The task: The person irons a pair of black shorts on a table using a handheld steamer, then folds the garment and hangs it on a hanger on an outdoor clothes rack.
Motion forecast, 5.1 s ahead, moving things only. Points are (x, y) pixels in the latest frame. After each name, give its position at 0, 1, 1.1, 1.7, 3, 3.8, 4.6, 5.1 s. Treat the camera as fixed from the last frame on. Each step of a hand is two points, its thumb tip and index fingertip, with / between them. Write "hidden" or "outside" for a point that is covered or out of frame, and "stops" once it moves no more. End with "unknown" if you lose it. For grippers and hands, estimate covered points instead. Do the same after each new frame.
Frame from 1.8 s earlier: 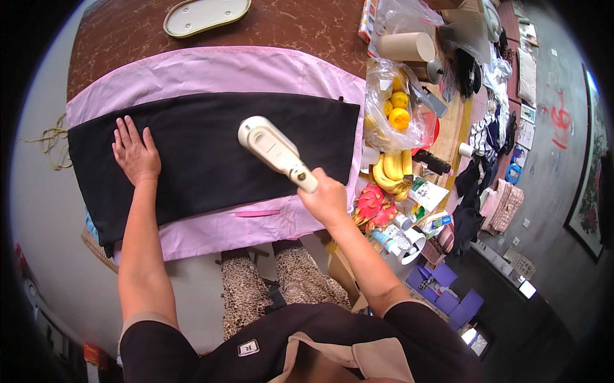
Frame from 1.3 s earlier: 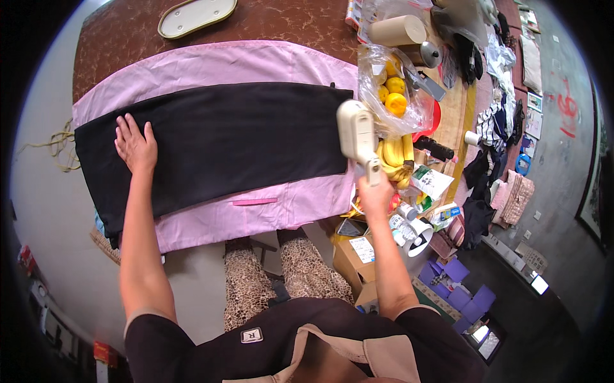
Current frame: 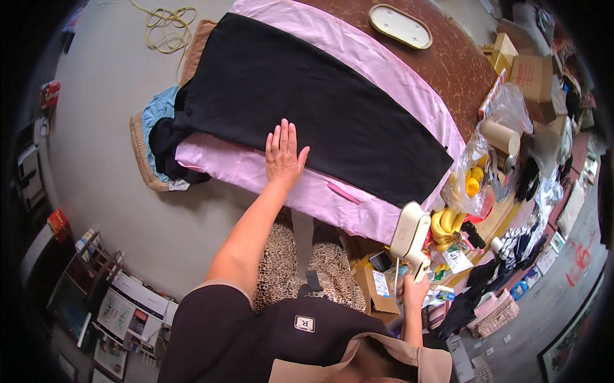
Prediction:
cream handheld garment steamer: (412, 239) (328, 109) (332, 118) (354, 113) (403, 133) (390, 176) (410, 236) (348, 222)
left hand: (307, 148)/(291, 124) (295, 147)/(268, 122) (295, 147)/(268, 122) (294, 147)/(268, 122) (292, 144)/(267, 120) (287, 142)/(263, 119) (289, 141)/(265, 118) (263, 161)/(253, 137)
right hand: (407, 271)/(411, 268) (332, 135)/(351, 140) (335, 145)/(353, 149) (357, 141)/(372, 150) (401, 162)/(410, 170) (383, 208)/(392, 211) (405, 260)/(402, 265) (336, 272)/(344, 263)

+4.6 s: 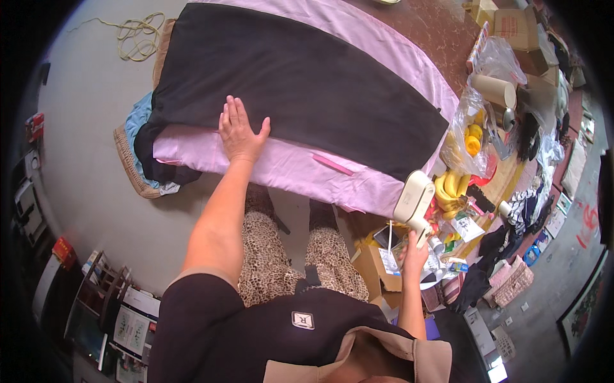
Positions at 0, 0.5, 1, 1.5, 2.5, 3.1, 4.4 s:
cream handheld garment steamer: (414, 204) (335, 189) (237, 108) (216, 94) (193, 88) (209, 57) (240, 91)
left hand: (266, 119)/(236, 98) (240, 143)/(225, 120) (202, 121)/(179, 106) (195, 122)/(170, 111) (188, 125)/(174, 118) stops
right hand: (413, 231)/(410, 237) (331, 251)/(339, 239) (254, 141)/(270, 134) (234, 125)/(251, 121) (210, 111)/(226, 101) (217, 84)/(240, 83) (244, 120)/(266, 123)

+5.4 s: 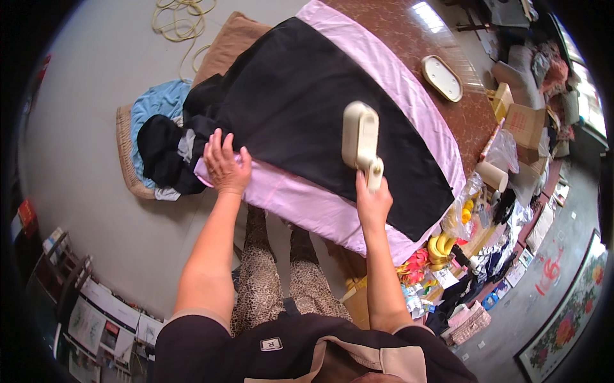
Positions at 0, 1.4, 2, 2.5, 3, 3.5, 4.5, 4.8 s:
cream handheld garment steamer: (363, 144) (287, 151) (307, 160) (334, 178) (307, 148) (357, 159) (329, 177) (362, 193)
left hand: (242, 149)/(230, 134) (233, 147)/(229, 131) (229, 150)/(224, 132) (227, 150)/(220, 130) (244, 127)/(227, 108) (244, 126)/(229, 107) (239, 125)/(226, 107) (237, 125)/(225, 106)
right hand: (359, 175)/(366, 183) (318, 186)/(332, 179) (331, 190)/(346, 182) (356, 210)/(368, 203) (325, 187)/(341, 185) (362, 196)/(374, 199) (341, 219)/(355, 215) (366, 229)/(377, 227)

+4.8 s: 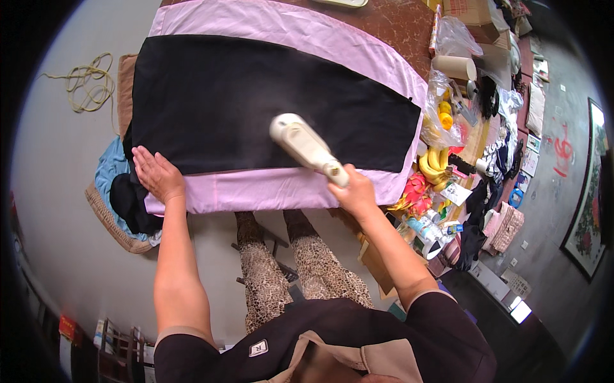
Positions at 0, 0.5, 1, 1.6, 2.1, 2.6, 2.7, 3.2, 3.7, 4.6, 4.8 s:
cream handheld garment steamer: (308, 147) (370, 139) (328, 99) (374, 118) (346, 136) (393, 143) (364, 125) (403, 128) (402, 136) (403, 170) (356, 157)
left hand: (158, 153)/(140, 144) (158, 154)/(140, 145) (157, 154)/(140, 145) (156, 154)/(138, 146) (153, 153)/(136, 146) (210, 105)/(192, 85) (248, 74)/(233, 49) (248, 59)/(235, 34) (245, 59)/(233, 34) (251, 110)/(239, 83) (255, 189)/(249, 164)
right hand: (331, 183)/(342, 175) (370, 171)/(378, 168) (342, 128)/(356, 131) (381, 145)/(385, 152) (357, 168)/(367, 172) (391, 168)/(395, 174) (371, 156)/(379, 162) (397, 152)/(401, 161) (400, 159)/(403, 166) (395, 191)/(397, 198) (365, 186)/(373, 192)

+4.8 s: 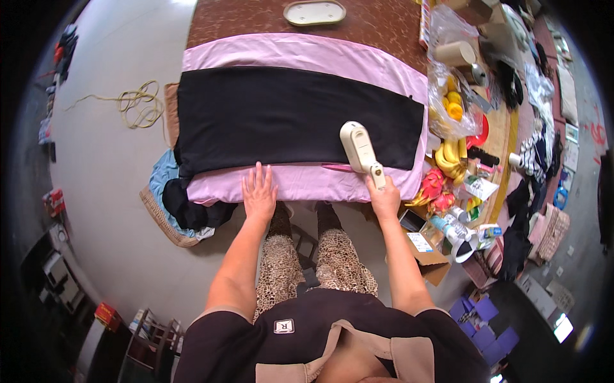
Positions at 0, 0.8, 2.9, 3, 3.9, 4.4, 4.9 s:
cream handheld garment steamer: (361, 152) (264, 139) (190, 125) (194, 129) (206, 101) (207, 104) (216, 122)
left hand: (275, 184)/(268, 164) (255, 194)/(241, 175) (248, 186)/(246, 166) (248, 186)/(246, 166) (235, 155)/(209, 144) stops
right hand: (371, 178)/(381, 185) (279, 161)/(296, 157) (209, 140)/(219, 130) (214, 146)/(223, 135) (221, 118)/(235, 111) (219, 121)/(234, 115) (229, 136)/(241, 129)

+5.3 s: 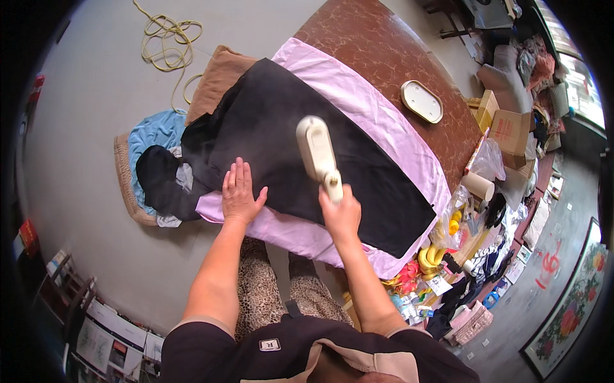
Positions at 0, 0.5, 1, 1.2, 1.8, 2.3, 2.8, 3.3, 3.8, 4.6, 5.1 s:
cream handheld garment steamer: (319, 155) (336, 166) (351, 169) (346, 197) (370, 202) (403, 239) (411, 246) (443, 257) (422, 242) (453, 267) (466, 266)
black shorts: (290, 146) (290, 146) (290, 146) (290, 146) (290, 146) (290, 146) (290, 146) (296, 183) (275, 182) (304, 202) (319, 203)
right hand: (321, 184)/(336, 189) (336, 196)/(347, 203) (348, 201)/(357, 210) (346, 226)/(355, 234) (369, 230)/(373, 238) (395, 261)/(393, 264) (403, 274)/(399, 277) (430, 285)/(427, 286) (412, 273)/(412, 276) (436, 295)/(435, 293) (448, 294)/(447, 292)

